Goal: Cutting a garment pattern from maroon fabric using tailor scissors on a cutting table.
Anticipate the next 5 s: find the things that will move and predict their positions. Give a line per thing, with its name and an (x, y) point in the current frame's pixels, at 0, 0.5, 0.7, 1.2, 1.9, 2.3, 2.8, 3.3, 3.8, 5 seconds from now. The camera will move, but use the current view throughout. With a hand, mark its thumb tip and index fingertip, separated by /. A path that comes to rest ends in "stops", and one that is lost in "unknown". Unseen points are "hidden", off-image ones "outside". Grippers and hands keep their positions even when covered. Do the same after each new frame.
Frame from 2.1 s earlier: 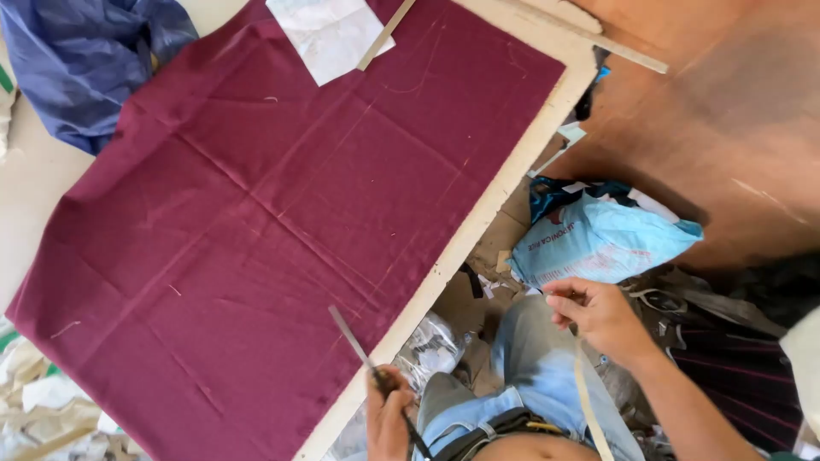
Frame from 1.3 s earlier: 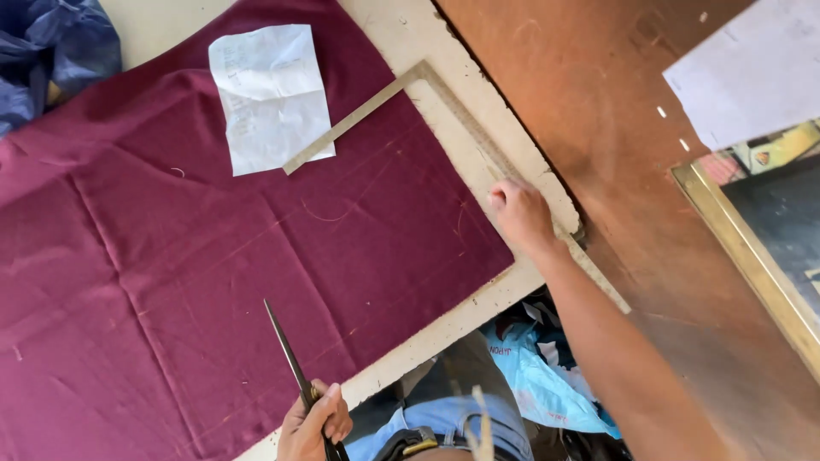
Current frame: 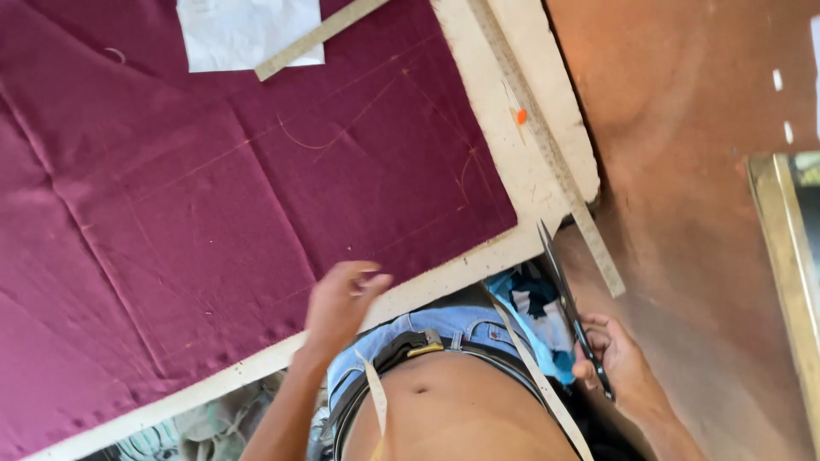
black tailor scissors: (570, 307) (551, 301) (544, 299) (518, 283) (512, 276) (515, 277) (512, 274) (497, 263) (483, 253) (457, 220)
left hand: (387, 278)/(379, 271) (325, 264)/(319, 261) (361, 244)/(348, 233) (365, 252)/(338, 217) stops
right hand: (568, 366)/(575, 320) (581, 350)/(567, 339) (567, 351)/(557, 342) (512, 334)/(524, 303) (508, 327)/(518, 294) (511, 329)/(522, 297) (509, 325)/(523, 298) (483, 310)/(505, 291) (457, 293)/(488, 283) (421, 245)/(451, 254)

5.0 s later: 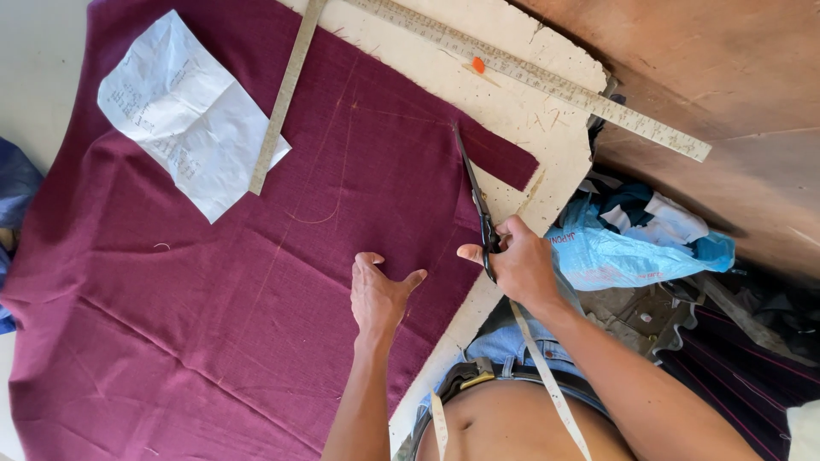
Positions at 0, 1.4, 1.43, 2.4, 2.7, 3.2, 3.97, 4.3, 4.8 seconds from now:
black tailor scissors: (480, 202) (567, 214) (571, 213) (592, 201) (566, 206) (529, 140) (506, 121) (503, 121) (498, 122)
maroon fabric: (231, 275) (236, 298) (238, 300) (264, 309) stops
left hand: (423, 275)/(380, 261) (424, 279)/(381, 265) (424, 280)/(382, 264) (501, 234)/(473, 196) (505, 240)/(474, 197) (506, 237)/(474, 197) stops
right hand: (461, 246)/(497, 235) (572, 266)/(587, 250) (576, 268)/(590, 249) (639, 242)/(634, 219) (584, 256)/(586, 217) (560, 180)/(567, 153) (546, 160)/(545, 131) (542, 159)/(542, 130) (536, 161)/(538, 134)

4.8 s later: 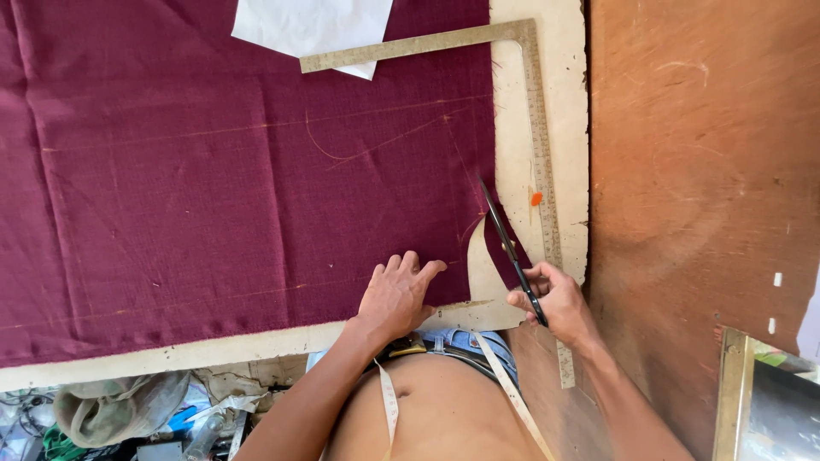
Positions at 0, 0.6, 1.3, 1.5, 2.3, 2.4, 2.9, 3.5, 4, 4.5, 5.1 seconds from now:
black tailor scissors: (509, 246) (498, 225) (491, 200) (492, 201) (488, 181) (487, 178) (495, 174) (502, 160) (527, 103) (546, 71) (545, 78)
left hand: (431, 311)/(439, 266) (431, 312)/(440, 266) (431, 312)/(440, 266) (431, 312)/(440, 267) (431, 312)/(440, 268) (432, 312)/(440, 268) (438, 317)/(434, 278) (415, 323)/(402, 310) (435, 306)/(426, 302) (299, 377)/(324, 361) (246, 401)/(246, 390)
right hand: (503, 297)/(518, 280) (491, 272)/(507, 258) (483, 247)/(501, 237) (483, 247)/(502, 237) (487, 222)/(502, 214) (491, 224)/(504, 209) (499, 209)/(516, 203) (515, 199)/(526, 195) (562, 139)/(572, 119) (611, 78)/(590, 57) (610, 88)/(576, 66)

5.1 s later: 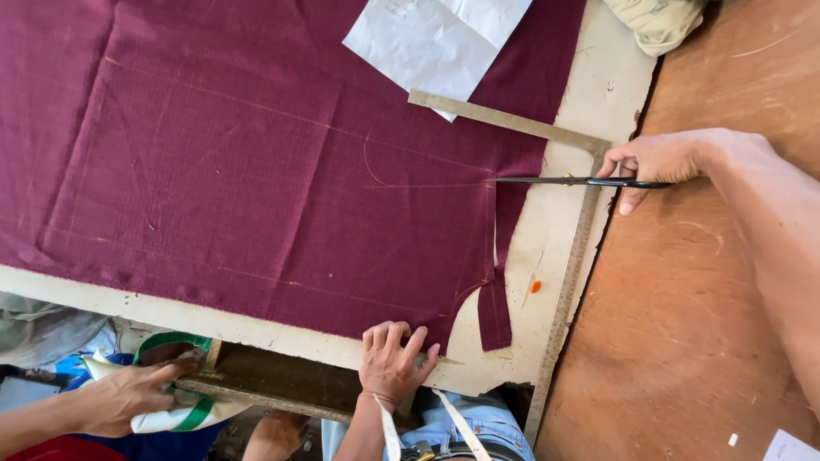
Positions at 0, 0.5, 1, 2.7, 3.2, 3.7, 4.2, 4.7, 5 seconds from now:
black tailor scissors: (571, 181) (550, 171) (546, 170) (545, 170) (554, 165) (561, 161) (554, 177) (548, 173) (545, 173)
left hand: (167, 369)/(173, 357) (430, 335)/(418, 322) (429, 334)/(416, 323) (434, 341)/(411, 333) (399, 427)/(349, 452) (234, 388)/(184, 384) (408, 329)/(360, 287) stops
right hand: (623, 212)/(599, 181) (599, 205)/(580, 175) stops

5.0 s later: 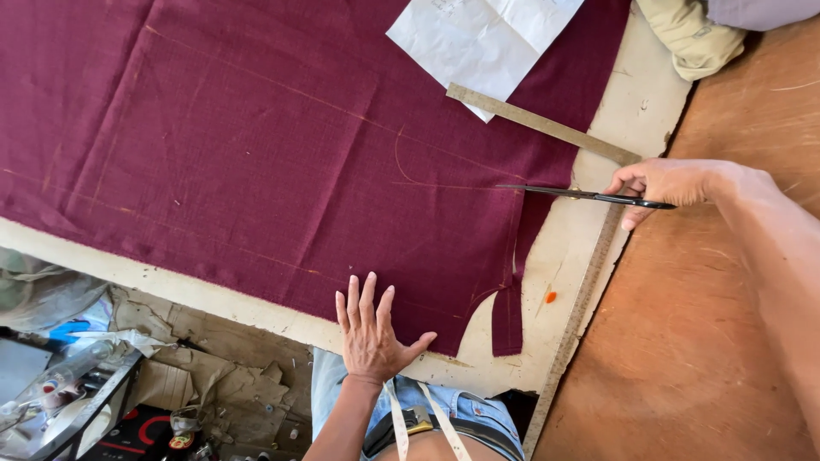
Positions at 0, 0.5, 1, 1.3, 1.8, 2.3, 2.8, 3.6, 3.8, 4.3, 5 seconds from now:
black tailor scissors: (578, 193) (577, 193) (575, 193) (564, 192) (563, 192) (564, 196) (562, 192) (557, 195) (543, 192) (529, 193) (511, 194)
right hand: (624, 230)/(605, 200) (624, 231)/(611, 201) (618, 229)/(601, 198) (609, 225)/(592, 197) (609, 224)/(590, 199) (609, 229)/(596, 206) (605, 224)/(590, 198) (597, 232)/(587, 204) (586, 228)/(575, 201) (573, 227)/(561, 198) (546, 230)/(541, 205)

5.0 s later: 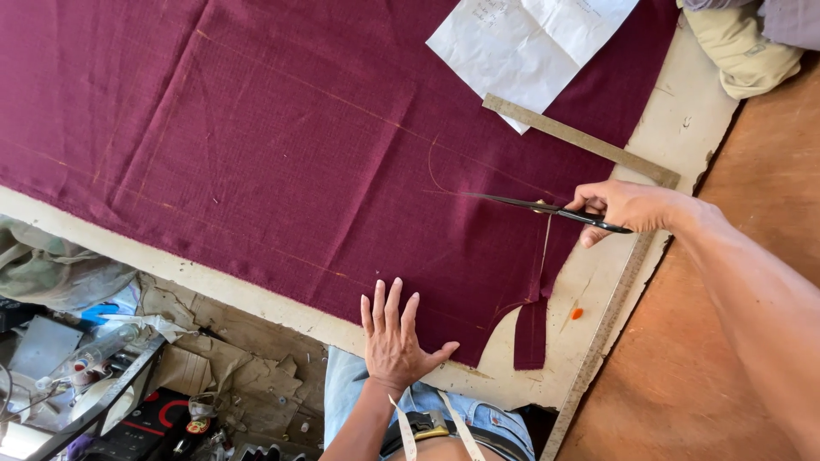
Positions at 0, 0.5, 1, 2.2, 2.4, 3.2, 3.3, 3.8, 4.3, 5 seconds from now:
black tailor scissors: (542, 207) (532, 205) (525, 208) (486, 233) (483, 234) (485, 237) (481, 240) (460, 235) (449, 233) (416, 215)
maroon fabric: (295, 125) (295, 125) (295, 125) (278, 88) (279, 86) (285, 89) (279, 92) (283, 85) (282, 84) (278, 71)
left hand: (459, 341)/(417, 293) (458, 341)/(417, 293) (458, 341)/(417, 294) (188, 222)/(126, 191) (193, 220)/(125, 188) (212, 226)/(137, 189) (211, 227)/(137, 190) (211, 225)/(135, 188) (213, 226)/(137, 188) (168, 226)/(125, 187)
right hand: (578, 246)/(572, 220) (568, 247)/(565, 219) (556, 254)/(557, 227) (484, 286)/(511, 261) (478, 291)/(510, 260) (482, 295)/(525, 264) (477, 299)/(516, 270) (437, 288)/(482, 275) (418, 279)/(460, 275) (368, 238)/(413, 260)

